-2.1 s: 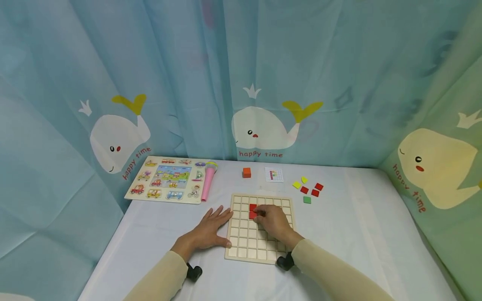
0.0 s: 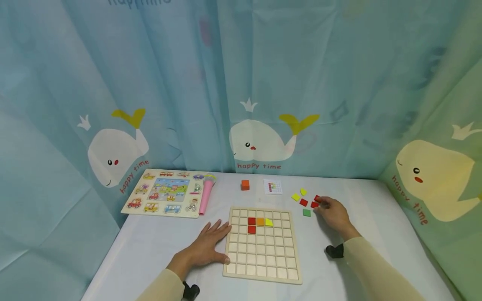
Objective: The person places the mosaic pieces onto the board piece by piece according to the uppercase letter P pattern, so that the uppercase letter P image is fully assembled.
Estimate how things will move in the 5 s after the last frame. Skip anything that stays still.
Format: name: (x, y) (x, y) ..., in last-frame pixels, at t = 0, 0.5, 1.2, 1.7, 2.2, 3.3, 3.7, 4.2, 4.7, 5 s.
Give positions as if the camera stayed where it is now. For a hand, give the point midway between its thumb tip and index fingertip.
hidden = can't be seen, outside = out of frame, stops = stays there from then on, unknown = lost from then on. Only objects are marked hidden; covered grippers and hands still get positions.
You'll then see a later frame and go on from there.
red square mosaic tile: (315, 205) (316, 206) (318, 203) (317, 201) (311, 198) (290, 203) (279, 209) (260, 222) (252, 236) (252, 238)
right hand: (327, 205) (328, 209) (332, 204) (331, 201) (324, 198) (301, 203) (290, 210) (271, 224) (263, 237) (263, 238)

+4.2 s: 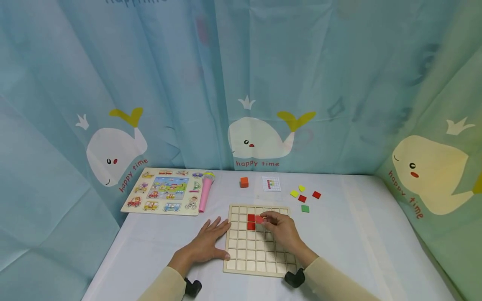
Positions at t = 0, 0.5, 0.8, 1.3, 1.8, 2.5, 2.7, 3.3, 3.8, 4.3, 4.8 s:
red square mosaic tile: (259, 219) (251, 233) stops
right hand: (271, 220) (263, 233) (262, 234) (261, 235) (261, 234) (262, 232) (264, 230) (313, 194) (327, 195) stops

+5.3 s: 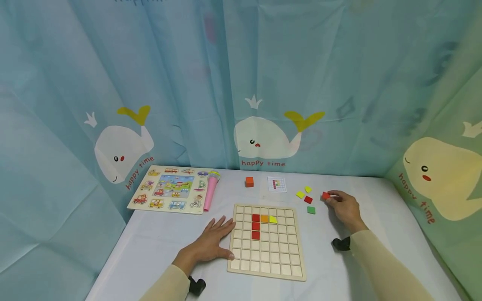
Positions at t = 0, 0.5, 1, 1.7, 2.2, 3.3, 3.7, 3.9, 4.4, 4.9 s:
red square mosaic tile: (325, 196) (326, 194) (320, 195) (306, 199) (299, 203) (261, 235) (255, 244) stops
right hand: (338, 197) (340, 195) (334, 196) (319, 199) (311, 203) (272, 236) (267, 245) stops

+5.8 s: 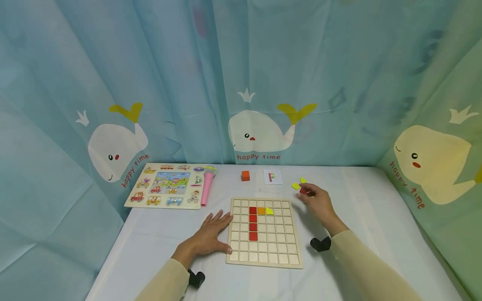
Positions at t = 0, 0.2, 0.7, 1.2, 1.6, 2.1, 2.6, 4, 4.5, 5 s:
red square mosaic tile: (304, 191) (304, 191) (303, 190) (303, 192) (304, 192) (308, 186) (306, 183) (271, 210) (258, 231) (256, 238)
right hand: (308, 190) (316, 187) (313, 190) (314, 192) (315, 192) (320, 186) (318, 184) (283, 211) (270, 232) (267, 239)

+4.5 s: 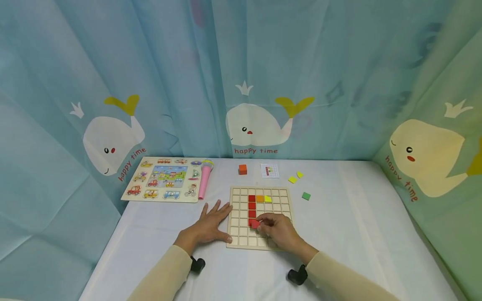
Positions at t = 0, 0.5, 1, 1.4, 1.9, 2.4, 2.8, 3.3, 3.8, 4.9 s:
right hand: (267, 225) (264, 232) (264, 233) (263, 233) (264, 228) (267, 224) (280, 208) (303, 192) (314, 191) (318, 194)

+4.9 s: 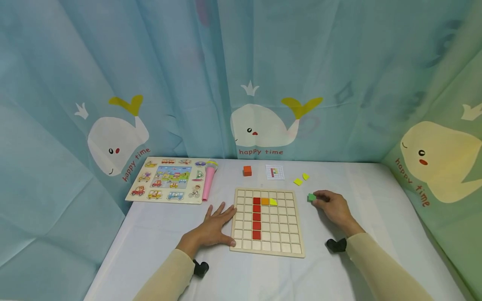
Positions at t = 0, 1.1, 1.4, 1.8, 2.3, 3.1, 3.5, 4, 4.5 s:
green square mosaic tile: (311, 197) (297, 192) (285, 196) (272, 207) (266, 214) stops
right hand: (324, 197) (309, 192) (297, 197) (283, 207) (278, 214) stops

